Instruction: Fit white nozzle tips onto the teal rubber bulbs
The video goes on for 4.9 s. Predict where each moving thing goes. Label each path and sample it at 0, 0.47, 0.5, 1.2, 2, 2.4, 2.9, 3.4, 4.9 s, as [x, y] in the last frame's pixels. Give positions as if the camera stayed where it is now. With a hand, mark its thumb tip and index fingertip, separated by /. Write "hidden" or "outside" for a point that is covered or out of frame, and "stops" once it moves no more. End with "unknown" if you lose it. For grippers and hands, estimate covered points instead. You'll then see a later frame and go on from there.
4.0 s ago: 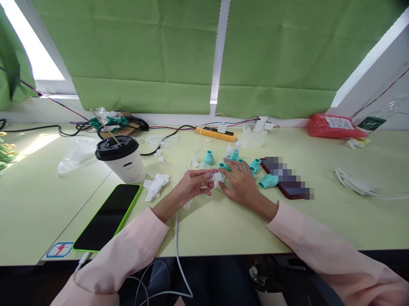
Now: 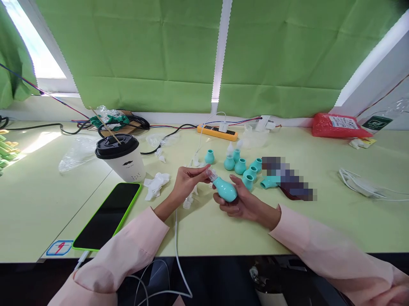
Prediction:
teal rubber bulb: [226, 190] [225, 184] [224, 185] [225, 192] [222, 195] [234, 184] [239, 190] [236, 192] [235, 188]
clear plastic connector: [213, 176] [213, 176] [213, 176] [214, 178] [219, 180] [229, 171] [224, 183] [222, 185] [221, 180]
white nozzle tip: hidden hidden hidden hidden hidden [210, 174] [215, 177] [216, 182] [215, 177]
left hand: [211, 173]/[213, 166] [213, 174]/[211, 167] [213, 174]/[211, 167] [213, 176]/[215, 169] [220, 183]/[219, 171] [207, 178]/[213, 174] [214, 179]/[214, 173] [217, 180]/[214, 180] [212, 178]/[217, 174]
right hand: [227, 176]/[216, 191] [215, 188]/[219, 185] [215, 188]/[219, 186] [222, 180]/[219, 195] [219, 191]/[223, 172] [229, 180]/[229, 166] [228, 190]/[221, 177] [224, 192]/[220, 179] [223, 188]/[217, 173]

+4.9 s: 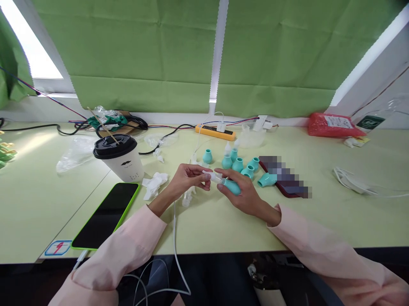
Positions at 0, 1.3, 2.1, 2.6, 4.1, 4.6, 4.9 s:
teal rubber bulb: [232, 186] [217, 170] stops
clear plastic connector: [219, 178] [221, 161] stops
white nozzle tip: [212, 176] [222, 155] stops
left hand: [210, 177]/[215, 173] [208, 187]/[211, 183] [208, 186]/[209, 187] [212, 179]/[215, 175] [219, 193]/[223, 181] [224, 190]/[222, 178] [221, 190]/[221, 186]
right hand: [220, 187]/[215, 172] [219, 162]/[221, 150] [220, 183]/[219, 175] [223, 183]/[220, 175] [222, 182]/[220, 179] [224, 178]/[221, 175] [224, 179]/[222, 176]

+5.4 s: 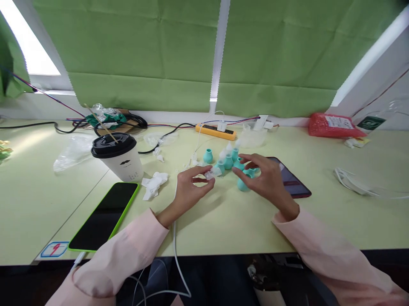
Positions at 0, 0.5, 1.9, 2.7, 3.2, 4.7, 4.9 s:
teal rubber bulb: [249, 173] [252, 167] hidden [228, 191] [228, 191] [230, 189] [228, 192]
clear plastic connector: [213, 173] [212, 176] [212, 177] [219, 183] [219, 185] [214, 184] [213, 184]
left hand: [214, 181]/[215, 169] [214, 183]/[216, 171] [212, 175]/[213, 174] [218, 180]/[217, 181] [218, 182]/[218, 181] [213, 182]/[215, 181] [213, 183]/[214, 182]
right hand: [234, 170]/[239, 158] [248, 168]/[255, 172] unknown

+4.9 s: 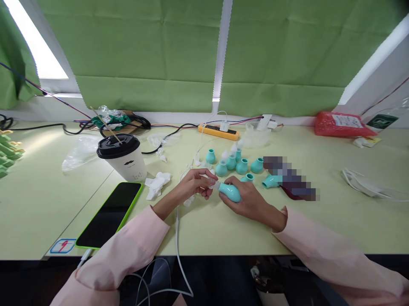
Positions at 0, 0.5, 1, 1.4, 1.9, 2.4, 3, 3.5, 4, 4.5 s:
clear plastic connector: [216, 184] [217, 187] [217, 189] [217, 177] [224, 173] [221, 177] [217, 182] [220, 179] [219, 181] [218, 184]
white nozzle tip: hidden hidden hidden hidden hidden [197, 182] [210, 175] [212, 173] [213, 176] [212, 179]
left hand: [215, 183]/[217, 182] [222, 188]/[220, 184] [223, 195]/[222, 190] [222, 185]/[222, 174] [191, 184]/[205, 189] [191, 189]/[200, 185] [212, 183]/[217, 170] [214, 175]/[219, 171] [212, 174]/[215, 175] [212, 178]/[217, 177]
right hand: [222, 195]/[224, 187] [225, 193]/[226, 187] [225, 203]/[222, 196] [222, 192]/[221, 181] [225, 182]/[224, 179] [223, 186]/[222, 182] [222, 191]/[220, 188] [224, 189]/[222, 185] [223, 191]/[220, 180] [223, 188]/[224, 195]

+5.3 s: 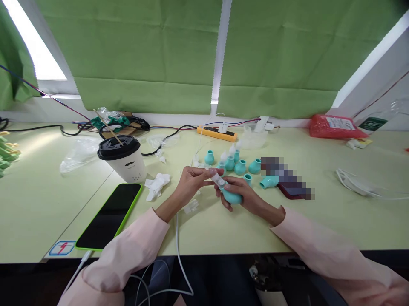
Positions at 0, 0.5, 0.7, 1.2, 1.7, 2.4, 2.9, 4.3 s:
teal rubber bulb: [232, 196] [224, 182] [224, 183] [224, 181] stops
clear plastic connector: [220, 183] [227, 177] [227, 175] stops
white nozzle tip: [215, 177] [228, 170] [228, 168] stops
clear plastic connector: [191, 207] [191, 207] [191, 207] [199, 188] [214, 183] [219, 194] [216, 195] [215, 192]
left hand: [215, 172]/[221, 179] [208, 186]/[206, 188] [201, 208]/[199, 200] [202, 195]/[206, 192] [213, 178]/[213, 175] [199, 195]/[203, 197] [210, 190]/[214, 188] [209, 186]/[215, 190]
right hand: [223, 186]/[219, 190] [225, 182]/[225, 178] [226, 180]/[226, 169] [227, 179]/[231, 159] [220, 197]/[223, 181] [219, 198]/[217, 191] [217, 200]/[214, 194] [216, 195]/[214, 191]

